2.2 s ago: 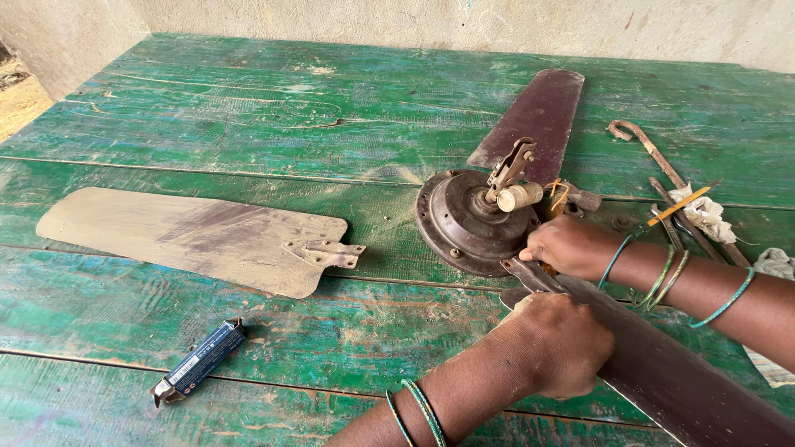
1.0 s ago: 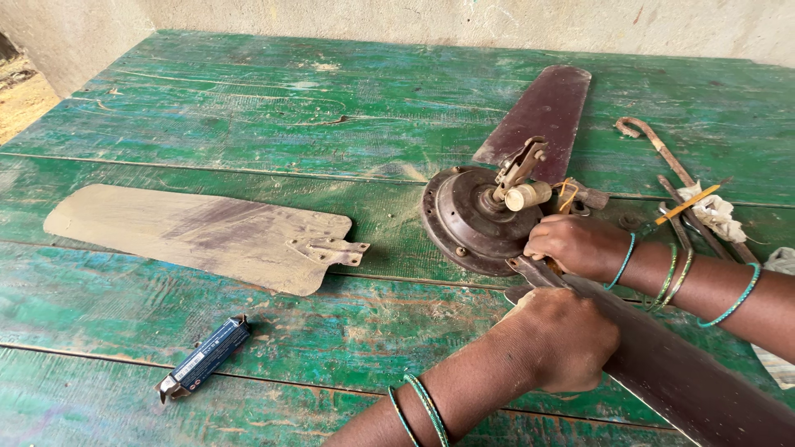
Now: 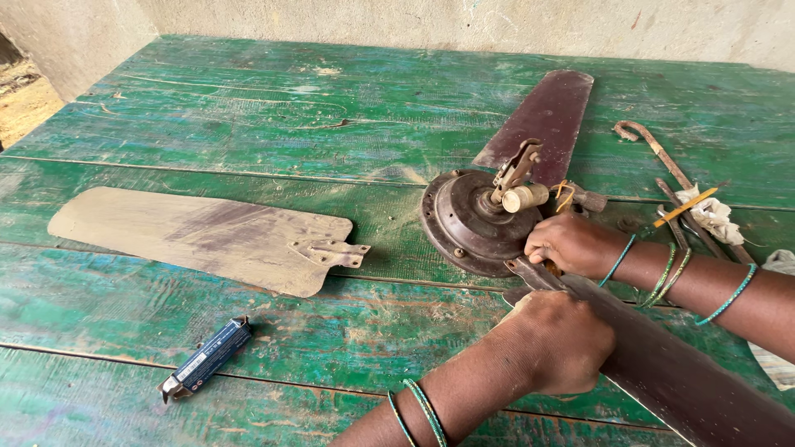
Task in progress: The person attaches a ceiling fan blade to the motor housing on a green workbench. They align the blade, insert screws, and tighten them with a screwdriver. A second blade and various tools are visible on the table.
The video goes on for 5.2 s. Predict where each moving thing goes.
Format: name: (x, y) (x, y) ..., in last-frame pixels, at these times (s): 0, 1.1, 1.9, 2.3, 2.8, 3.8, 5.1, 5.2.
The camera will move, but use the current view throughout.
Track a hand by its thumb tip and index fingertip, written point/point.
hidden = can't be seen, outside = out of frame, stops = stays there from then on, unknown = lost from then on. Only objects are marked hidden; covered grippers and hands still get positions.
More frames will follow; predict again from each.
screwdriver with green handle and yellow shaft: (668, 217) (668, 217) (668, 217) (668, 217) (668, 217) (672, 153) (627, 134) (628, 134)
right hand: (533, 257)/(534, 256) (528, 253)/(529, 255) (533, 259)/(529, 255) (543, 252)/(544, 249) (530, 252)/(531, 253) (683, 134)/(684, 115) (684, 72)/(656, 56) (684, 73)/(658, 58)

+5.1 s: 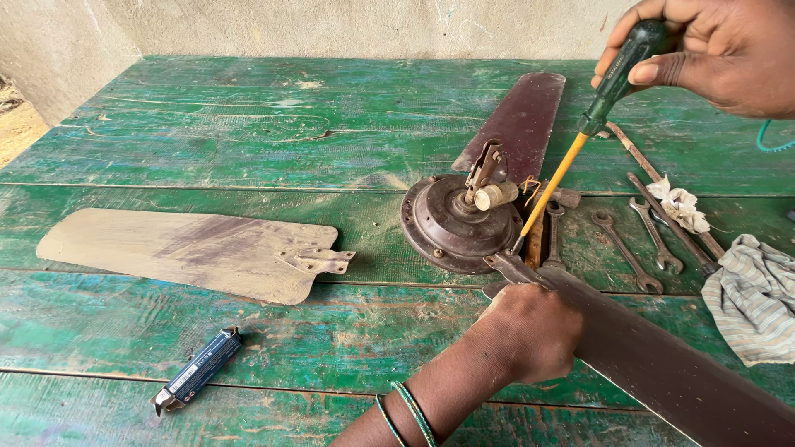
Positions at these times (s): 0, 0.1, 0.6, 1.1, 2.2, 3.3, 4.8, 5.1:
screwdriver with green handle and yellow shaft: (584, 134) (585, 134) (582, 138) (586, 140) (575, 128) (585, 137) (610, 153) (570, 157)
dark brown fan blade: (648, 365) (649, 365) (650, 366) (650, 365) (649, 371) (650, 371) (666, 384) (682, 373)
right hand: (634, 75)/(609, 61) (635, 76)/(611, 62) (631, 80)/(607, 62) (647, 71)/(617, 52) (595, 60)/(616, 43) (590, 77)/(640, 79) (605, 136)/(652, 126) (595, 140)/(590, 131)

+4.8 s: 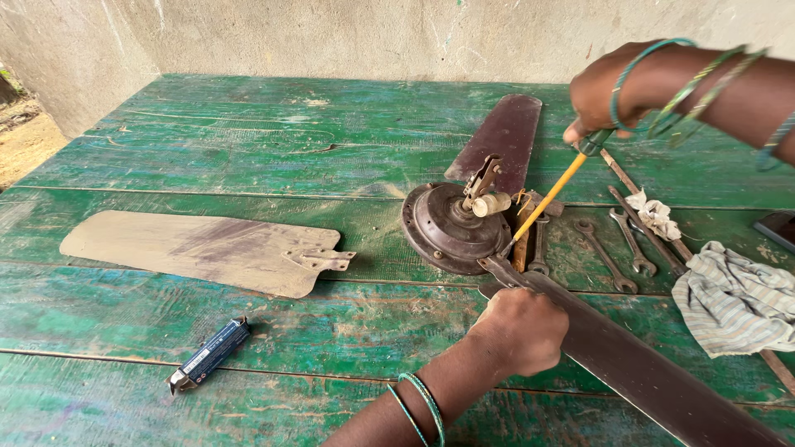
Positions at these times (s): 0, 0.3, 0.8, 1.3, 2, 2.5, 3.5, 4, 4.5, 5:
screwdriver with green handle and yellow shaft: (579, 160) (539, 161) (533, 155) (588, 170) (561, 161) (569, 175) (574, 172) (539, 169) (558, 158) (588, 167)
dark brown fan blade: (634, 366) (646, 356) (637, 362) (635, 364) (630, 359) (636, 370) (637, 364) (643, 367) (636, 362) (637, 369)
right hand: (577, 145)/(616, 137) (564, 148)/(559, 140) (559, 140)/(556, 129) (602, 153)/(644, 145) (590, 140)/(580, 130) (577, 164)/(601, 149) (571, 166)/(611, 158) (558, 144)/(549, 138) (583, 143)/(596, 137) (616, 180)/(608, 157)

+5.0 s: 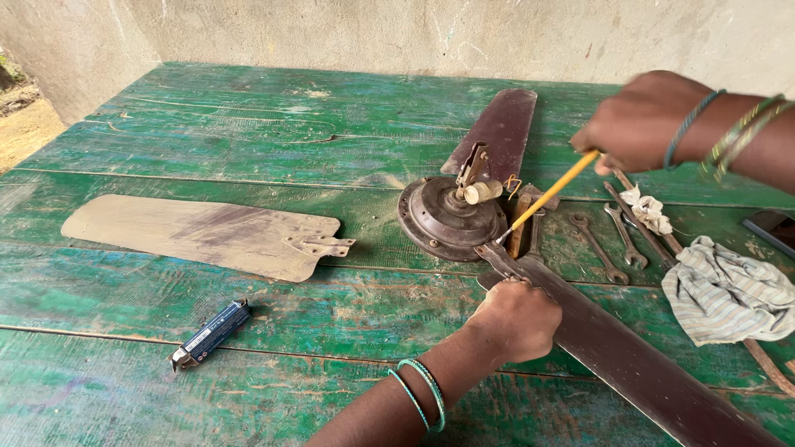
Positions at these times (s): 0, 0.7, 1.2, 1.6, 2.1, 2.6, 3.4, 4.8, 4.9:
screwdriver with green handle and yellow shaft: (584, 161) (521, 139) (581, 204) (595, 198) (592, 230) (588, 268) stops
dark brown fan blade: (624, 355) (619, 345) (612, 346) (610, 345) (629, 350) (614, 354) stops
left hand: (536, 332)/(529, 329) (542, 334)/(534, 332) (533, 335)/(526, 332) (529, 330)/(525, 325) (513, 330)/(516, 318) (509, 341)/(490, 344) (527, 340)/(523, 332) (465, 242)/(465, 244) (465, 242)/(467, 243)
right hand: (610, 174)/(604, 152) (576, 145)/(588, 136) (634, 203)/(648, 209) (614, 225)/(625, 231) (571, 264)/(603, 259) (589, 239)/(601, 234) (587, 230)/(592, 229) (486, 250)/(481, 244) (491, 250)/(482, 244)

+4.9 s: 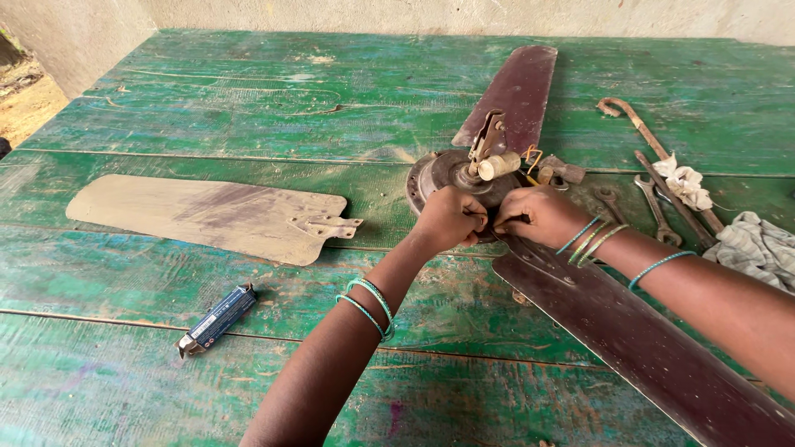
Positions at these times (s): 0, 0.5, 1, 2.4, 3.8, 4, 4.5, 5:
left hand: (480, 223)/(482, 224) (490, 224)/(491, 223) (498, 218)/(498, 223) (479, 249)/(484, 239) (597, 343)/(621, 316) stops
right hand: (507, 230)/(498, 224) (512, 227)/(503, 223) (511, 222)/(502, 215) (506, 232)/(494, 224) (499, 223)/(486, 214) (492, 228)/(490, 226) (501, 225)/(485, 216) (494, 226)/(492, 225)

